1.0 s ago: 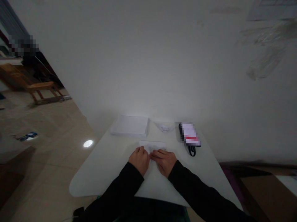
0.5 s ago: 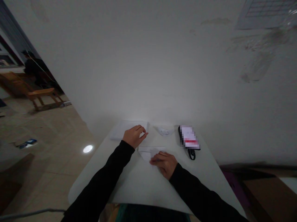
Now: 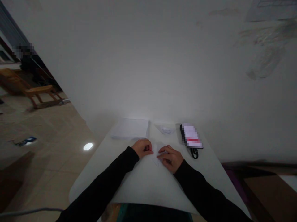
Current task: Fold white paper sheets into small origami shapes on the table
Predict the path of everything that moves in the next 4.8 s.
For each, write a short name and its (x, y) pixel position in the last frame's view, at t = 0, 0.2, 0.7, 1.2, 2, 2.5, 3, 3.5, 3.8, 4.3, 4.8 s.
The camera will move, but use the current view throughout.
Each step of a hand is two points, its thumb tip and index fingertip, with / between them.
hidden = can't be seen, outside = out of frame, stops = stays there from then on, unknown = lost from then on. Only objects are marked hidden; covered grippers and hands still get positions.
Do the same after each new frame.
white folded paper sheet: (155, 150) (157, 149) (159, 151) (159, 149) (160, 151) (160, 147) (162, 136) (161, 154) (163, 156) stops
left hand: (153, 153)/(150, 151) (157, 158)/(156, 155) (157, 159)/(158, 149) (157, 155)/(158, 143) (163, 164)/(161, 154) (152, 151)/(156, 150) (160, 144)/(158, 141) (153, 138)/(154, 133) (162, 155)/(161, 145) (167, 163)/(165, 147) (165, 159)/(163, 152)
right hand: (163, 160)/(157, 159) (159, 159)/(158, 157) (160, 160)/(162, 145) (162, 155)/(163, 145) (162, 158)/(159, 152) (167, 156)/(164, 150) (163, 145)/(162, 145) (167, 155)/(166, 148) (168, 153)/(166, 148) (168, 148)/(165, 149) (168, 154)/(162, 152)

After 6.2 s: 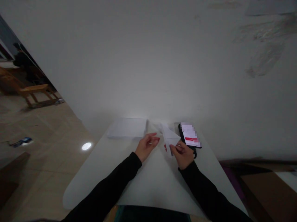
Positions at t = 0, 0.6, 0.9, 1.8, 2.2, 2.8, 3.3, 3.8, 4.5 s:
white folded paper sheet: (170, 138) (160, 145) (162, 140) (165, 147) (163, 144) (162, 149) (165, 142) (156, 147) (158, 145)
left hand: (159, 142)/(158, 134) (150, 136)/(155, 138) (168, 154)/(158, 138) (162, 153)/(162, 153) (159, 148)/(162, 146) (156, 146)/(165, 146) (157, 141)/(145, 126) (151, 137)/(148, 138) (149, 135)/(149, 133)
right hand: (171, 145)/(171, 144) (161, 150)/(160, 152) (164, 150)/(163, 151) (172, 149)/(170, 141) (172, 148)/(170, 140) (170, 147)/(168, 145) (176, 141)/(175, 140) (165, 150)/(166, 148) (168, 147)/(169, 146)

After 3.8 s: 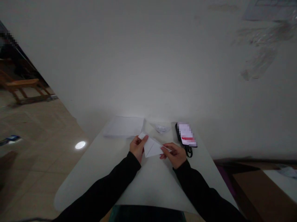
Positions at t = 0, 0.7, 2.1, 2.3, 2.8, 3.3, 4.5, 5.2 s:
white folded paper sheet: (153, 147) (155, 144) (161, 140) (163, 138) (160, 136) (151, 143) (152, 145) (159, 139)
left hand: (148, 136)/(145, 137) (146, 135)/(145, 133) (150, 140)/(151, 142) (152, 141)/(154, 139) (148, 136)/(141, 129) (158, 143)/(159, 159) (159, 145)/(163, 146) (153, 138)/(156, 143)
right hand: (162, 149)/(163, 147) (164, 146)/(165, 145) (173, 143)/(172, 141) (173, 142)/(174, 141) (170, 143)/(176, 137) (166, 147)/(164, 144) (162, 149)/(158, 156) (169, 142)/(167, 149)

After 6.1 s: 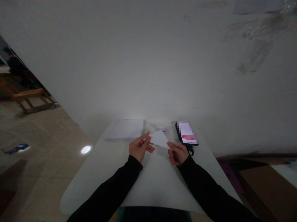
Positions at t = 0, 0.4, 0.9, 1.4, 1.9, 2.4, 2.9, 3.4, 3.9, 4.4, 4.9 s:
white folded paper sheet: (159, 139) (159, 139) (160, 137) (161, 139) (158, 147) (156, 155) (155, 153) (154, 151) (153, 150) (154, 150) (154, 147)
left hand: (151, 138)/(150, 133) (148, 138)/(151, 136) (151, 138)/(150, 133) (157, 146)/(155, 138) (152, 140)/(150, 143) (154, 140)/(156, 146) (154, 140)/(151, 134) (150, 139)/(150, 138) (148, 140)/(148, 138) (148, 142)/(149, 141) (146, 139)/(147, 138)
right hand: (169, 143)/(167, 148) (170, 142)/(168, 146) (172, 142)/(170, 138) (168, 145)/(168, 139) (166, 147)/(165, 148) (160, 147)/(158, 149) (159, 149)/(156, 151) (155, 154)/(155, 152) (156, 155)/(157, 153) (157, 159)/(157, 151) (160, 151)/(158, 151)

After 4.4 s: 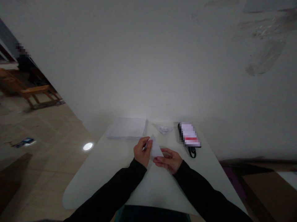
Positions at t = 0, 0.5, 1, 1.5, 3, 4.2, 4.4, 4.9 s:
white folded paper sheet: (155, 149) (156, 147) (155, 141) (159, 147) (163, 148) (161, 144) (162, 143) (162, 137)
left hand: (150, 142)/(151, 141) (148, 138)/(150, 138) (156, 142)/(154, 134) (158, 145)/(158, 135) (164, 152)/(161, 135) (158, 143)/(152, 137) (156, 141)/(155, 136) (161, 147)/(156, 145)
right hand: (158, 159)/(159, 151) (161, 151)/(160, 151) (164, 153)/(161, 144) (162, 152)/(161, 148) (169, 146)/(169, 140) (161, 154)/(165, 160) (161, 153)/(165, 160) (173, 142)/(171, 142)

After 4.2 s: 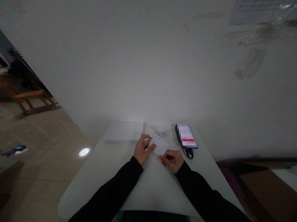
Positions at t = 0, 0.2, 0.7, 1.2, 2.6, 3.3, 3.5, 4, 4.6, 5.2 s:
white folded paper sheet: (159, 146) (160, 145) (160, 140) (163, 154) (155, 185) (156, 185) (157, 184) stops
left hand: (156, 145)/(150, 140) (155, 144)/(153, 139) (160, 149)/(154, 148) (154, 169)/(153, 149) (149, 180)/(150, 176) (150, 177)/(153, 168) (151, 182)/(158, 177) (150, 182)/(158, 178) (150, 184)/(158, 177) (163, 203)/(164, 186)
right hand: (160, 156)/(163, 163) (160, 156)/(163, 162) (170, 144)/(169, 144) (168, 146)/(164, 145) (162, 176)/(165, 181) (163, 176)/(167, 181) (164, 176)/(167, 181) (161, 195)/(157, 185) (164, 194)/(161, 182) (171, 194)/(167, 181)

